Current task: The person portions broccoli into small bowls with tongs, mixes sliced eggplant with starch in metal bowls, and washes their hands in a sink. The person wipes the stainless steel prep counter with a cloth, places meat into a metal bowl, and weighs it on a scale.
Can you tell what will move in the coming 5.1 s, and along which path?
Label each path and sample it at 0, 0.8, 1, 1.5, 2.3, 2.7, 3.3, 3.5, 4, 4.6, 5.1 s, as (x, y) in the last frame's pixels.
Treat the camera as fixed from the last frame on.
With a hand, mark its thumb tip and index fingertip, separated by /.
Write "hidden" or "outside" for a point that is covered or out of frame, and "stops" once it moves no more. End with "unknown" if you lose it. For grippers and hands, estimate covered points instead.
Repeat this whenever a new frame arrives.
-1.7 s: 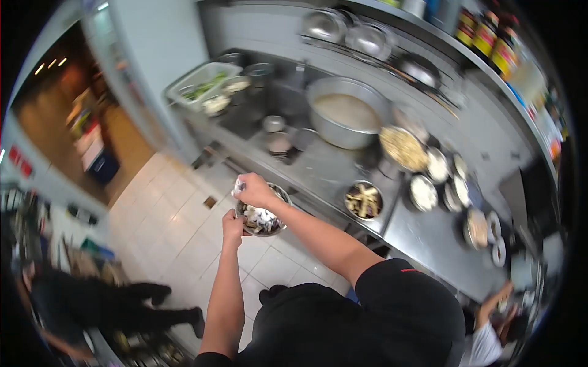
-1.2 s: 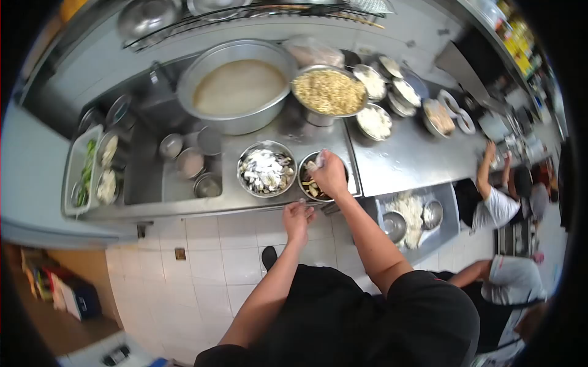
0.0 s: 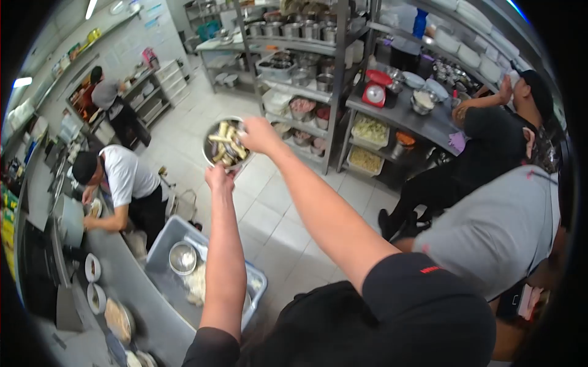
smaller metal bowl of sliced eggplant: (228, 143) (257, 149) (252, 132) (253, 115) (257, 111) (250, 109) (237, 112) (237, 117) (251, 116) (259, 119) (263, 112)
left hand: (223, 162)/(218, 156) (254, 163)/(251, 164) (249, 147)/(247, 146) (250, 128)/(248, 128) (248, 121)/(245, 120) (243, 118)/(239, 117) (229, 120)/(228, 118) (231, 125)/(230, 122) (244, 126)/(243, 124) (254, 132)/(252, 130) (254, 118)/(253, 116)
right hand: (243, 135)/(245, 130) (286, 104)/(288, 103) (288, 104)/(290, 104) (297, 101)/(296, 98) (258, 100)/(255, 99) (255, 100)/(253, 98) (245, 90)/(246, 88) (240, 102)/(241, 99) (262, 105)/(263, 104) (276, 106)/(276, 105) (268, 106)/(269, 104)

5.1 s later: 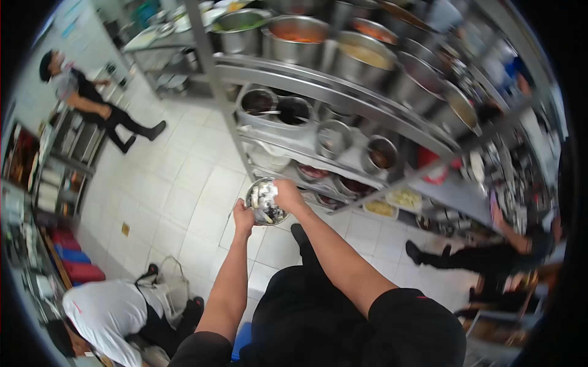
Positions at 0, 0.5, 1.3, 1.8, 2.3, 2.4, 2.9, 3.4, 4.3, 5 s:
larger metal bowl of sliced eggplant: hidden outside outside outside (510, 303) (518, 293) (532, 223) hidden hidden hidden
smaller metal bowl of sliced eggplant: (267, 201) (373, 268) outside (465, 365) (495, 299) (501, 287) (525, 210) hidden hidden hidden
left hand: (250, 206)/(248, 205) (362, 259)/(364, 258) outside (469, 357)/(469, 356) (498, 286)/(497, 285) (501, 276)/(501, 274) (521, 210)/(521, 208) (507, 154)/(503, 151) (511, 167)/(509, 167) (455, 321)/(451, 324)
right hand: (276, 193)/(275, 184) (387, 277)/(388, 271) outside outside (490, 310)/(489, 308) (497, 296)/(496, 296) (517, 248)/(515, 249) (506, 263)/(505, 263) (506, 261)/(505, 262) (496, 257)/(495, 258)

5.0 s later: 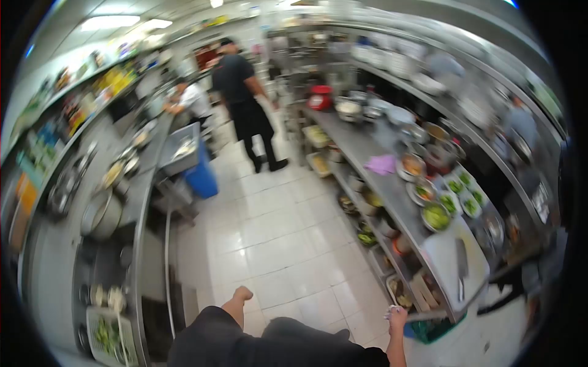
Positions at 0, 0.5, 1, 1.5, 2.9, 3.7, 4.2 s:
steel mixing bowl: (65, 176) (65, 176) (65, 176) (65, 176) (65, 176) (72, 175) (84, 179)
curved chrome faucet: (74, 241) (74, 241) (74, 241) (74, 241) (91, 253) (84, 251) hidden
left hand: (253, 293)/(249, 293) (160, 286)/(162, 286) (121, 265)/(124, 264) (112, 263)/(114, 262) (94, 253)/(97, 255) (126, 255)/(127, 256) (100, 209)/(98, 208)
right hand: (391, 305)/(389, 306) (191, 248)/(191, 250) (93, 246)/(93, 248) (103, 254)/(104, 255) (119, 245)/(120, 246) (73, 169)/(73, 168) (92, 183)/(83, 178)

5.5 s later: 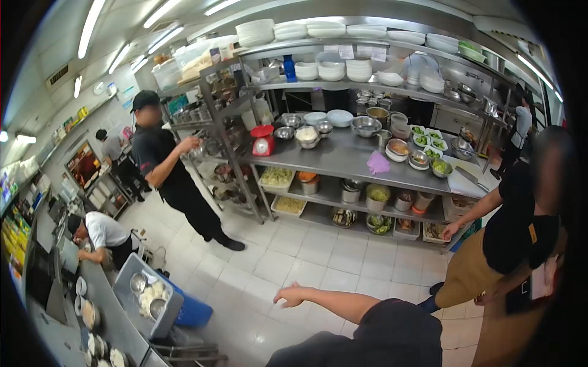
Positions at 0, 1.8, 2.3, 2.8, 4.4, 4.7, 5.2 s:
left hand: (223, 339)/(211, 333) (276, 235)/(275, 238) unknown
right hand: (286, 295)/(281, 290) (238, 155)/(249, 149) unknown

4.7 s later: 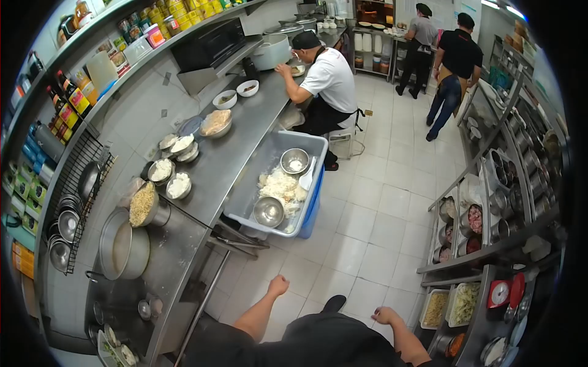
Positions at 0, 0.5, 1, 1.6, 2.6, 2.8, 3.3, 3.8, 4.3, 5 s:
purple cloth: outside outside outside outside (446, 349) (452, 345) outside outside (445, 363) outside
small empty metal bowl: (520, 305) (520, 305) (520, 305) (520, 305) (520, 305) (520, 305) (510, 296) (515, 295) (524, 322) outside
left hand: (290, 280)/(285, 278) (315, 294)/(311, 293) (396, 263)/(394, 263) (462, 360)/(460, 359) (489, 337)/(490, 336) (502, 325)/(502, 326) (513, 289)/(513, 285) (518, 286)/(520, 283) (527, 314)/(530, 310) outside
right hand: (371, 313)/(374, 311) (403, 322)/(402, 323) outside outside (457, 354)/(466, 346) (466, 356)/(474, 348) outside outside outside outside

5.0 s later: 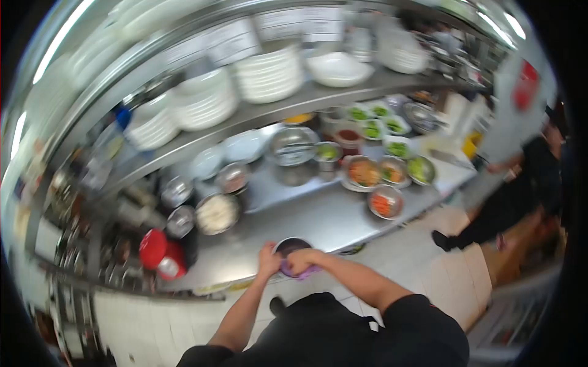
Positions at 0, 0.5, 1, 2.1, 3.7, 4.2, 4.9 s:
purple cloth: (300, 267) (301, 232) (239, 269) (244, 240) (296, 204) stops
small empty metal bowl: (292, 256) (175, 211) (177, 227) (177, 227) (177, 227) (177, 227) hidden
small empty metal bowl: (176, 191) (176, 191) (181, 192) (243, 260) (174, 346) (175, 336) (146, 336)
left hand: (275, 248)/(273, 242) (173, 222)/(171, 220) (173, 189)/(169, 188) (221, 270)/(220, 248) (163, 356)/(170, 349) (163, 340)/(167, 340) (137, 339)/(139, 334)
right hand: (293, 268)/(293, 263) (291, 228)/(292, 229) (245, 273)/(238, 263) (232, 266)/(232, 255) (146, 257)/(155, 250) (168, 329)/(174, 337) (141, 329)/(151, 330)

